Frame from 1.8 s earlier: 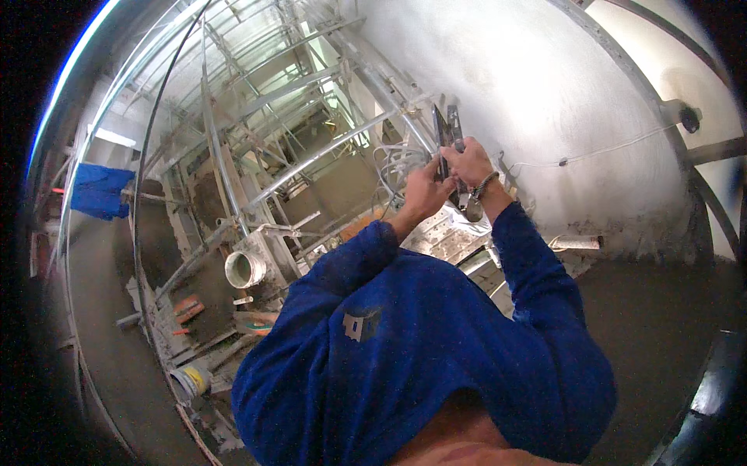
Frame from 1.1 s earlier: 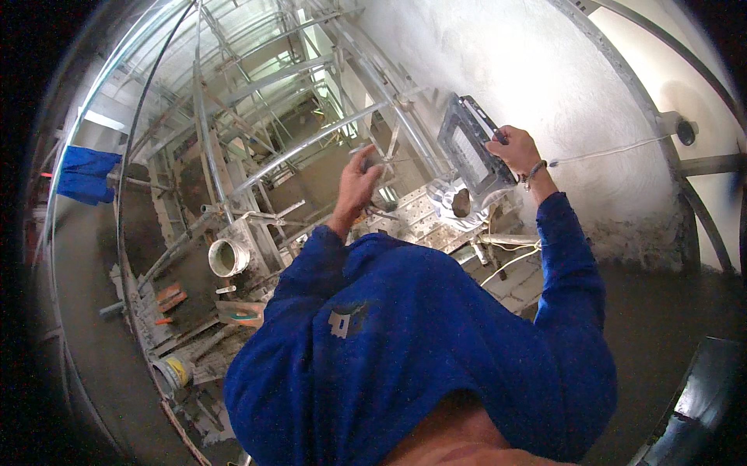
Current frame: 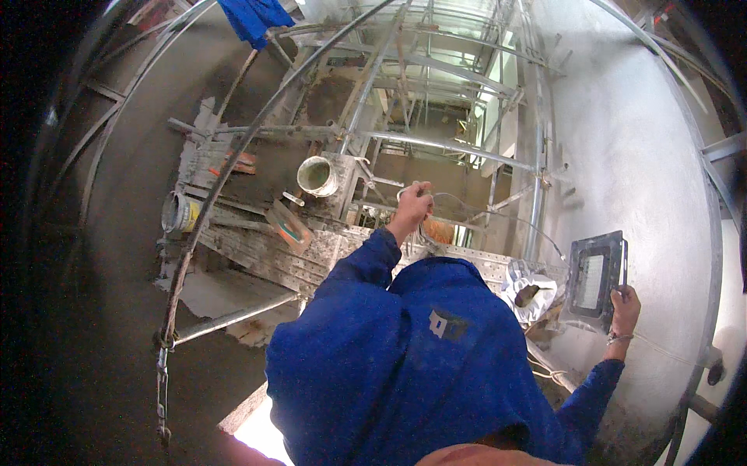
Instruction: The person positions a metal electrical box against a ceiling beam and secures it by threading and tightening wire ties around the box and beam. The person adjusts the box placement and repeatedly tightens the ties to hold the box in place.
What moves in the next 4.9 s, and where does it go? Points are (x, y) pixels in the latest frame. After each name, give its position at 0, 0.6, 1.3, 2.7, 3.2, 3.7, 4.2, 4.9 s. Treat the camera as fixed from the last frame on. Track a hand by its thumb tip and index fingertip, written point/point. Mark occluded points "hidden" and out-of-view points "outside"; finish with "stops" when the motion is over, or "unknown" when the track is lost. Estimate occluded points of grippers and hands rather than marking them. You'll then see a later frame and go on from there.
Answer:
black LED floodlight with cord: (595, 280) (589, 300) (573, 315) (540, 275) (536, 293) (525, 293) (514, 287) (505, 294)
left hand: (431, 198)/(428, 183) (437, 186)/(437, 172) (488, 192)/(494, 189) (532, 272)/(531, 264) (521, 292)/(527, 285) (514, 299)/(518, 282) (501, 286)/(505, 275) (488, 291)/(491, 281)
right hand: (613, 290)/(618, 289) (599, 307)/(602, 311) (576, 319)/(583, 322) (525, 304)/(532, 292) (524, 318)/(535, 303) (518, 313)/(525, 302) (510, 305)/(516, 298) (501, 310)/(506, 304)

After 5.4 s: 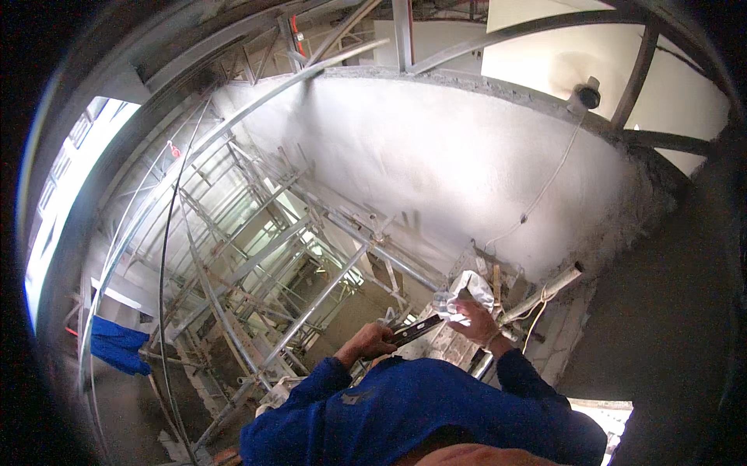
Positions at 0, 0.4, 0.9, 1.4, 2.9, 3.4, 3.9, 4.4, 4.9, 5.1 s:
black LED floodlight with cord: (416, 331) (383, 329) (369, 327) (371, 328) (371, 336) (370, 338) (369, 341) (370, 340) (376, 335) (380, 333)
left hand: (394, 350)/(389, 343) (369, 349)/(358, 347) (359, 350)/(346, 351) (362, 350)/(350, 349) (358, 362)/(347, 359) (360, 361)/(350, 359) (357, 360)/(347, 359) (356, 356)/(344, 355) (363, 350)/(354, 347) (362, 349)/(356, 346)
right hand: (447, 326)/(453, 303) (497, 329)/(501, 319) (670, 257)/(687, 236) (650, 261)/(671, 239) (488, 366)/(492, 369) (486, 367)/(490, 365) (483, 373)/(491, 373) stops

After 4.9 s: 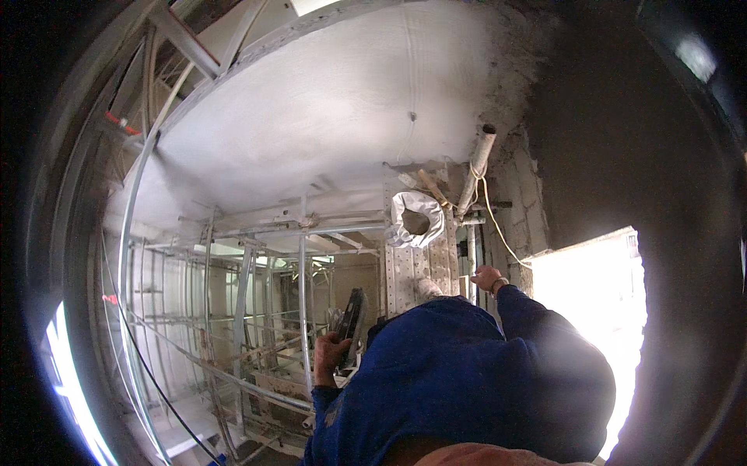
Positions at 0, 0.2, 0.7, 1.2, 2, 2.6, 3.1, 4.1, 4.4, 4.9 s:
black LED floodlight with cord: (350, 320) (351, 317) (352, 305) (356, 292) (362, 279) (381, 277) (399, 277) (385, 279) (391, 275) (396, 272)
left hand: (350, 341)/(341, 344) (347, 341)/(341, 342) (345, 328)/(336, 329) (349, 315)/(342, 315) (355, 299)/(347, 297) (367, 295)/(354, 293) (383, 294)/(367, 285) (370, 297)/(354, 291) (376, 293)/(359, 285) (383, 287)/(367, 279)
right hand: (469, 279)/(475, 273) (468, 280)/(474, 273) (473, 283)/(478, 282) (482, 291)/(488, 289) (480, 283)/(486, 281) (490, 304)/(495, 302) (491, 331)/(496, 332) (488, 319)/(494, 319) (492, 317)/(498, 317) (491, 324)/(497, 325)

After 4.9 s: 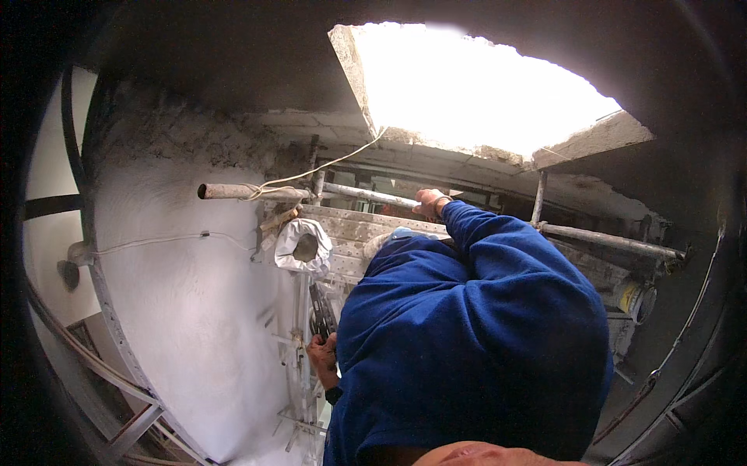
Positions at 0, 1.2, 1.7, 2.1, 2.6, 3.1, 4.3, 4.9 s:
black LED floodlight with cord: (323, 315) (328, 320) (327, 318) (326, 320) (330, 326) (339, 330) (341, 316) (336, 332)
thin metal tie wire: hidden hidden hidden hidden hidden hidden (453, 187) (371, 288)
left hand: (335, 332)/(326, 343) (338, 338)/(328, 352) (339, 339)/(331, 351) (340, 341)/(332, 354) (341, 346)/(332, 359) (347, 349)/(339, 358) (350, 337)/(340, 349) (347, 349)/(345, 359)
right hand: (413, 212)/(419, 202) (426, 176)/(429, 172) (441, 152)/(445, 150) (458, 144)/(464, 141) (506, 153)/(506, 151) (489, 179)/(499, 174) (457, 180)/(455, 180) (375, 281)/(376, 277)

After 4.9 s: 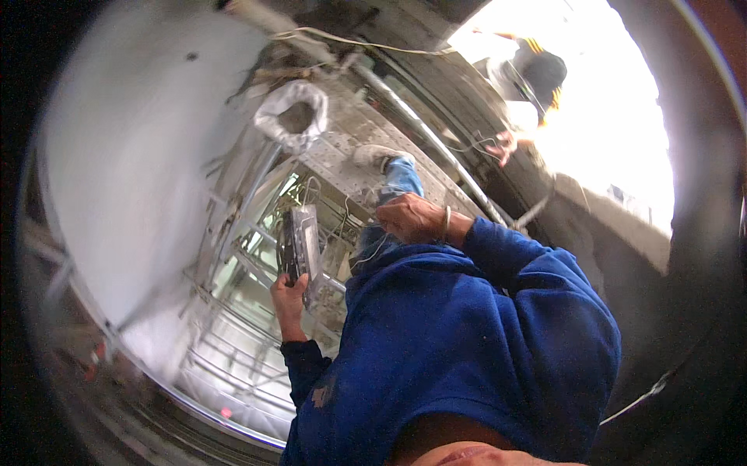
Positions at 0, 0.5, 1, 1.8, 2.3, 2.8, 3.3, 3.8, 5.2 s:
black LED floodlight with cord: (300, 247) (295, 280) (313, 299) (321, 329) (332, 318) (341, 321) (282, 316) (147, 301) (143, 295)
thin metal tie wire: (379, 231) (293, 158) (148, 183) (137, 119) (133, 121) hidden hidden hidden (123, 281)
left hand: (307, 275)/(297, 282) (311, 299)/(312, 303) (332, 311)/(337, 317) (335, 329)/(345, 339) (350, 319)/(357, 326) (358, 324)/(365, 329) (294, 318)/(302, 325) (156, 300)/(160, 299) (379, 271)/(383, 270)
right hand: (389, 225)/(392, 221) (257, 127)/(236, 131) (68, 175)/(75, 170) (99, 131)/(117, 135) (93, 143)/(108, 144) (74, 177)/(84, 180) (75, 247)/(74, 245) (142, 290)/(139, 292) (117, 291)/(115, 288)

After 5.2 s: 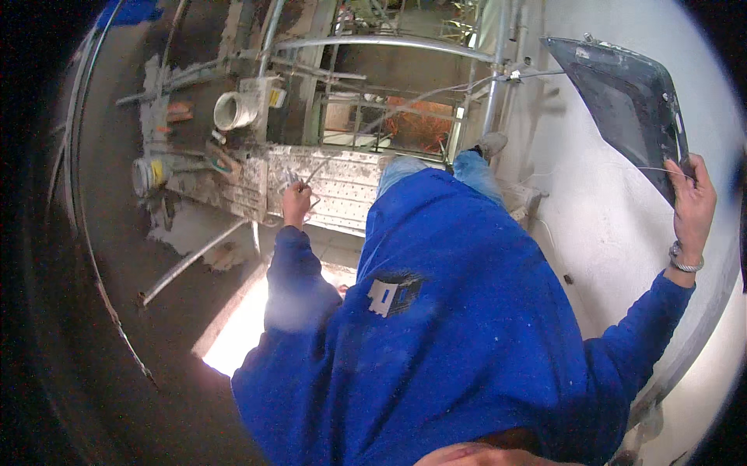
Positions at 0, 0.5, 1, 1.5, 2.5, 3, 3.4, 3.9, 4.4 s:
black LED floodlight with cord: (624, 111) (592, 87) (616, 89) (682, 167) hidden (731, 159) (727, 149) (731, 152) hidden
thin metal tie wire: (651, 170) (634, 159) (643, 164) (674, 198) hidden (742, 189) hidden hidden hidden
left hand: (306, 189)/(304, 185) (319, 237)/(313, 236) (369, 140)/(359, 122) (681, 144)/(696, 99) unknown
right hand: (670, 161)/(673, 161) (659, 143)/(663, 137) (665, 153)/(675, 162) (688, 197)/(695, 203) unknown

